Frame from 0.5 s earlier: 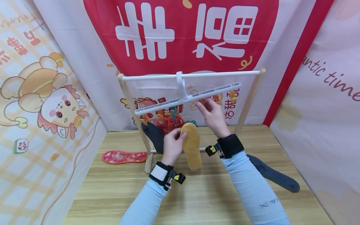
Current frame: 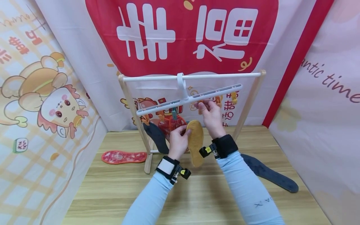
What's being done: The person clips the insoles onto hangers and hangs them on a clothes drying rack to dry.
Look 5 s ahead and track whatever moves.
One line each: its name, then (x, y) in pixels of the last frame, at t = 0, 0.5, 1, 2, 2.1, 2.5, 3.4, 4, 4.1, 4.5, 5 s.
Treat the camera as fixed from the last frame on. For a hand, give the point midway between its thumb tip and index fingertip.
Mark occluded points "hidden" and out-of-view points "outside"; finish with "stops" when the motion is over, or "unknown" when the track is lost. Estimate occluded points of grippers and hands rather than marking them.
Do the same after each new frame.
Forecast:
yellow insole: (195, 142) (199, 133) (200, 134) (200, 133) (199, 133) (201, 133) (204, 125) stops
left hand: (188, 127) (191, 123) (192, 120) (190, 121) (191, 122) (192, 124) (180, 135) (134, 150) (126, 152) (103, 156) (105, 159)
right hand: (196, 101) (195, 102) (196, 102) (196, 103) (196, 104) (199, 104) (219, 128) (236, 154) (236, 156) (235, 163) (237, 166)

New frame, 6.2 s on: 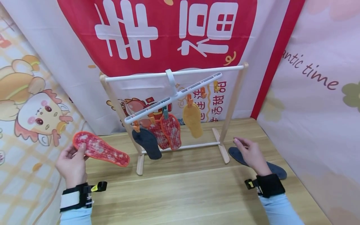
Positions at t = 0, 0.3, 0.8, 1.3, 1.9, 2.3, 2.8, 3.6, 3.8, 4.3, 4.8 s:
red patterned insole: (101, 149) (104, 156) (129, 167) (156, 172) (180, 161) (192, 151) (200, 139) (203, 135) stops
left hand: (80, 142) (83, 149) (112, 161) (144, 162) (173, 145) (184, 134) (192, 123) (196, 118) stops
right hand: (232, 139) (223, 120) (206, 93) (198, 88) (195, 94) (197, 96) (200, 97) stops

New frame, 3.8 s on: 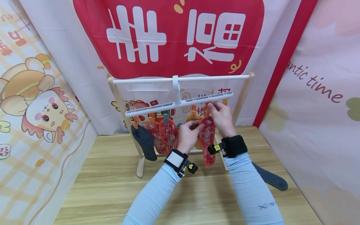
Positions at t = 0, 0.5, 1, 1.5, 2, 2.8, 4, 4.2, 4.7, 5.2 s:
dark insole with gray underside: (271, 178) (271, 178) (271, 178) (271, 178) (271, 178) (271, 178) (255, 170) (255, 170) (256, 171) (259, 172)
left hand: (200, 122) (200, 121) (200, 121) (201, 122) (200, 123) (199, 127) (183, 152) (177, 159) (170, 174) (168, 178)
right hand: (205, 103) (205, 103) (206, 103) (206, 104) (205, 105) (219, 121) (252, 162) (250, 164) (240, 163) (235, 164)

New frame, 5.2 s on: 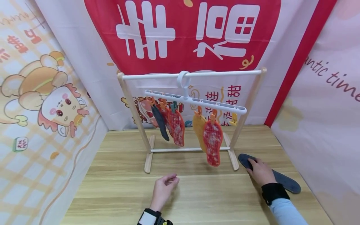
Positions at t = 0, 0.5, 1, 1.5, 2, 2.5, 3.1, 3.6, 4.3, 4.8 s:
dark insole with gray underside: (270, 174) (272, 176) (256, 159) (255, 159) (252, 158) (249, 153) (246, 151) (244, 151) (243, 153) (241, 152)
left hand: (175, 176) (184, 168) (198, 147) (218, 124) (225, 115) (230, 111) (235, 111) stops
right hand: (244, 164) (247, 165) (253, 157) (251, 148) (249, 145) (245, 140) (245, 138) (243, 138) stops

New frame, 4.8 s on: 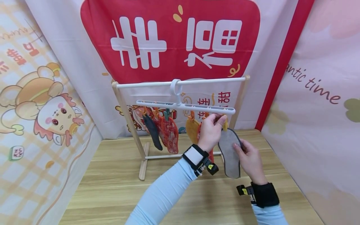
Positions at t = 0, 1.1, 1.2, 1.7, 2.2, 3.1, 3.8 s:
dark insole with gray underside: (230, 153) (229, 150) (229, 150) (229, 150) (229, 147) (224, 138) (221, 136)
right hand: (231, 141) (230, 139) (230, 139) (229, 138) (229, 136) (224, 129) (222, 128)

